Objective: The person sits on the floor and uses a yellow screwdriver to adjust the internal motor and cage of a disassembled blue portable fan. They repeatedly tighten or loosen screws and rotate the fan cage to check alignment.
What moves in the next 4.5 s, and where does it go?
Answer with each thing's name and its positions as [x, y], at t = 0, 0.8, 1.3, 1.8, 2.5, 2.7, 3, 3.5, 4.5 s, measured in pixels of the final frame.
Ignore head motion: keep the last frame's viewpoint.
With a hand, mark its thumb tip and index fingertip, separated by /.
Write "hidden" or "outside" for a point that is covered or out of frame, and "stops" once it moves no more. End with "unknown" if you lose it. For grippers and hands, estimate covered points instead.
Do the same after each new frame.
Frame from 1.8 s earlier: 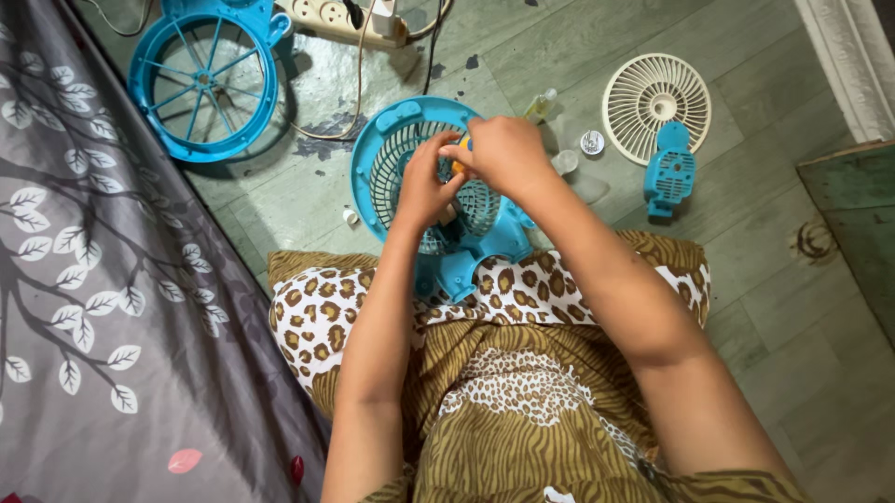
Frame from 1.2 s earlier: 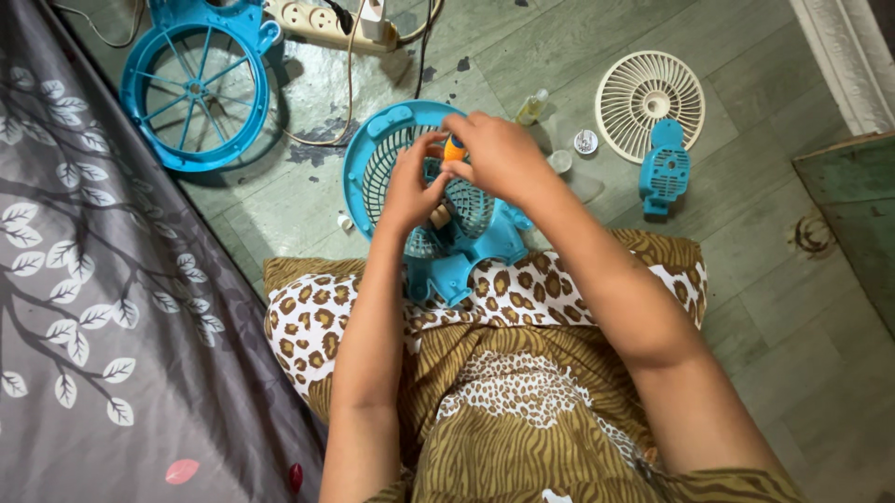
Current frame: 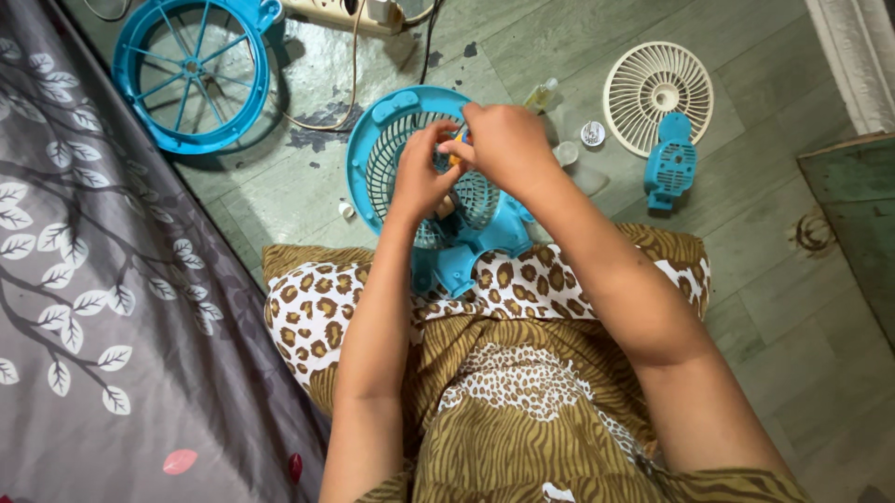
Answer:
yellow screwdriver: [456, 154] [459, 149] [460, 150] [460, 148] [455, 155] [460, 150] [458, 159] [462, 165] [470, 169]
left hand: [465, 164]/[452, 124] [461, 169]/[454, 127] [461, 171]/[455, 127] [460, 167]/[456, 134] [458, 168]/[455, 140] [460, 170]/[457, 140] [458, 170]/[454, 134] [463, 178]/[450, 137] [421, 185]/[419, 174]
right hand: [446, 150]/[474, 125] [452, 165]/[469, 134] [449, 159]/[479, 141] [446, 162]/[473, 132] [456, 165]/[457, 138] [452, 160]/[474, 136] [461, 168]/[455, 140] [461, 172]/[462, 147] [485, 160]/[485, 147]

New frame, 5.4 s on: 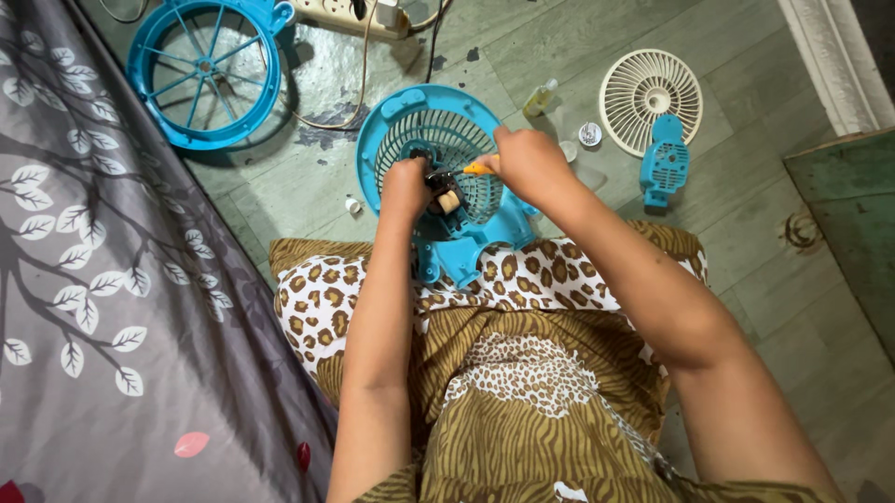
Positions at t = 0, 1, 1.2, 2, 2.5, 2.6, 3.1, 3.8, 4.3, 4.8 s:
yellow screwdriver: [477, 169] [496, 198] [493, 196] [490, 172] [478, 173] [477, 170] [478, 156] [467, 167] [470, 171] [479, 163]
right hand: [478, 162]/[502, 144] [501, 222]/[511, 175] [512, 212]/[513, 192] [496, 182]/[497, 164] [494, 190]/[479, 166] [493, 177]/[481, 162] [494, 165]/[491, 127] [477, 163]/[478, 150] [484, 169]/[482, 159] [495, 159]/[491, 146]

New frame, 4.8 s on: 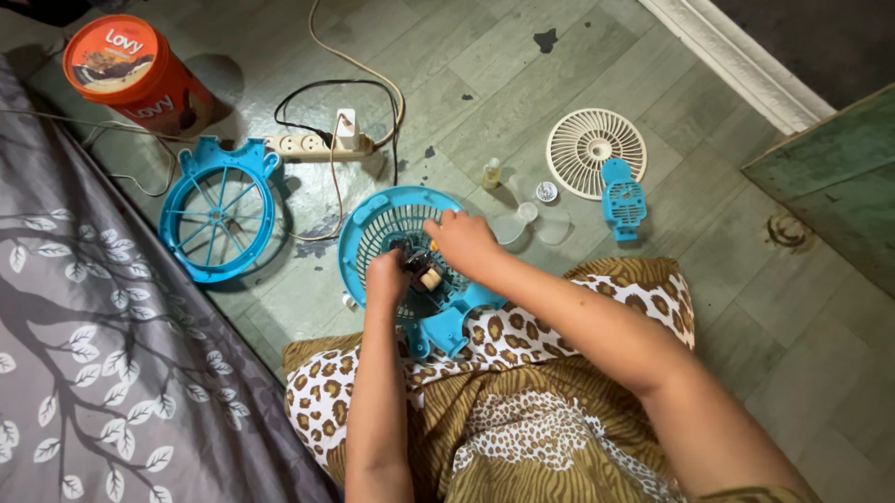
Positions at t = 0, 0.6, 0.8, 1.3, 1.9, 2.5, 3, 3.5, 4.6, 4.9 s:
yellow screwdriver: [434, 245] [440, 244] [431, 249] [438, 240] [423, 251] [428, 252] [426, 251] [483, 192] [469, 289] hidden
blue fan cage with motor: [410, 257] [409, 260] [407, 261] [408, 262] [406, 265] [407, 263] [407, 264] [407, 265] [405, 231] [399, 232]
left hand: [406, 271]/[403, 261] [404, 270]/[403, 259] [403, 272]/[401, 260] [403, 275]/[401, 263] [404, 273]/[398, 266] [401, 275]/[399, 265] [405, 276]/[400, 267] [400, 270]/[397, 261] [350, 245]/[345, 243] [354, 268]/[344, 258]
right hand: [445, 237]/[440, 228] [454, 233]/[451, 221] [440, 244]/[439, 237] [455, 242]/[445, 218] [421, 254]/[433, 228] [442, 245]/[446, 245] [445, 247]/[445, 245] [496, 210]/[503, 195] [447, 243]/[454, 218] [392, 255]/[408, 213]

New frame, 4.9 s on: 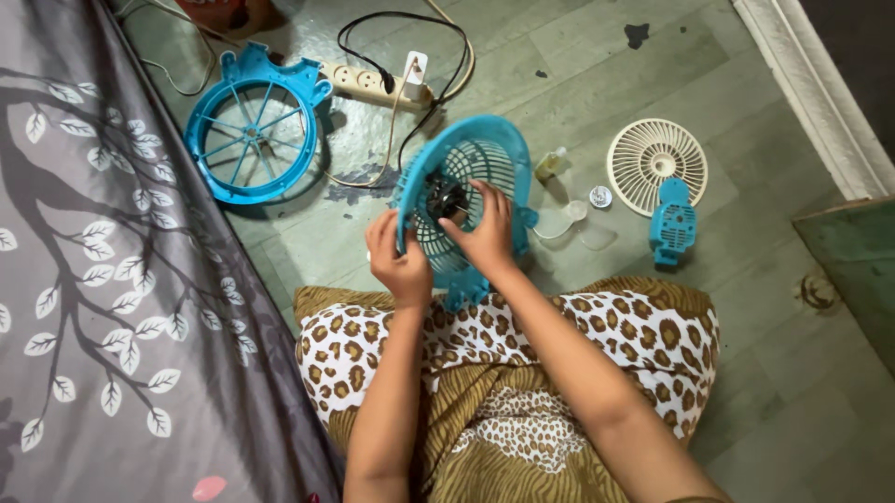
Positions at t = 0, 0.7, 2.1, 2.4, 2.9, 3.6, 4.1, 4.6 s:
right hand: [444, 220]/[474, 180] [439, 214]/[464, 184] [465, 220]/[461, 210] [463, 226]/[466, 209] [458, 224]/[465, 210] [456, 218]/[466, 209] [452, 217]/[470, 210] [460, 214]/[475, 205]

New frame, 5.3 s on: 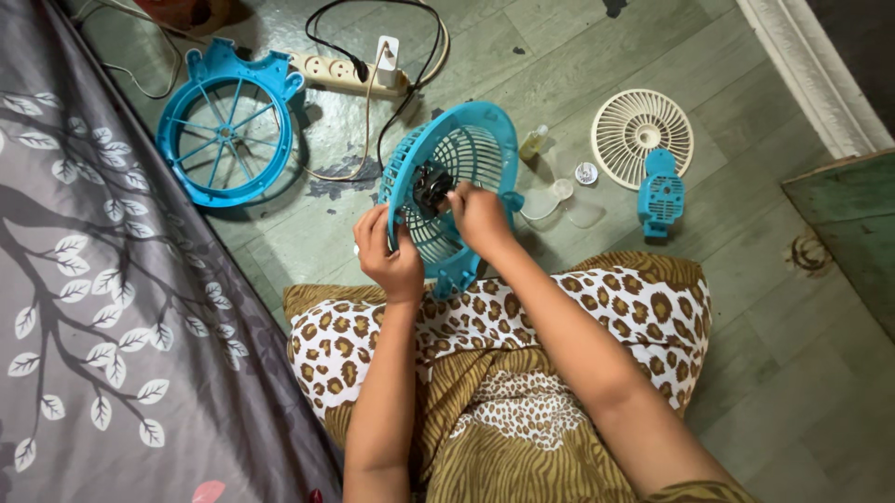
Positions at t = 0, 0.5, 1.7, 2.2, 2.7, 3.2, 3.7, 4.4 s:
blue fan cage with motor: [450, 189] [451, 192] [446, 186] [438, 178] [436, 171] [437, 174] stops
small bottle of yellow oil: [533, 142] [533, 142] [533, 142] [533, 142] [558, 133] [489, 174] [466, 170] [459, 164]
left hand: [401, 222]/[394, 208] [400, 223]/[393, 209] [395, 218]/[388, 207] [380, 203]/[373, 196] [378, 192]/[372, 187] [384, 193]/[377, 183] [390, 194]/[382, 185] [392, 197]/[387, 185]
right hand: [451, 192]/[460, 199] [453, 195]/[460, 205] [448, 197]/[455, 200] [539, 158]/[572, 137] [550, 131]/[581, 123] [488, 187]/[483, 155] [476, 175]/[460, 153] [466, 165]/[453, 152]

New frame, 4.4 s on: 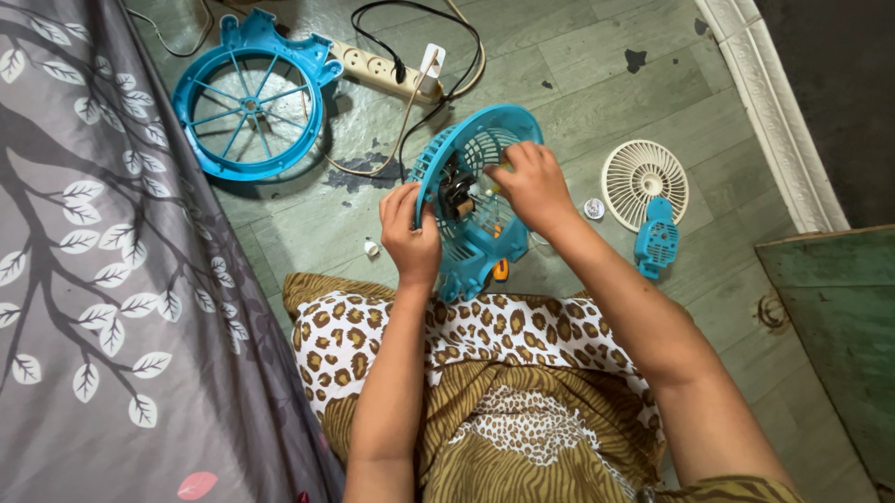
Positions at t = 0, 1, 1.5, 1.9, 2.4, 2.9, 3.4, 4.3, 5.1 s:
blue fan cage with motor: [474, 193] [474, 194] [473, 194] [475, 195] [475, 196] [474, 195] [474, 195] [473, 195] [450, 206]
small bottle of yellow oil: [496, 182] [495, 175] [497, 177] [490, 167] [490, 165] [485, 167] [475, 174] [486, 167] [486, 230]
left hand: [426, 202]/[424, 190] [427, 201]/[424, 191] [426, 203]/[422, 192] [426, 204]/[422, 192] [427, 205]/[423, 193] [426, 205]/[422, 193] [426, 205]/[423, 194] [425, 205]/[419, 195] [388, 198]/[385, 202]
right hand: [496, 184]/[487, 170] [499, 184]/[488, 172] [495, 186]/[489, 175] [490, 176]/[480, 165] [491, 174]/[480, 163] [488, 180]/[475, 167] [477, 183]/[466, 172] [486, 177]/[474, 168] [482, 242]/[489, 221]

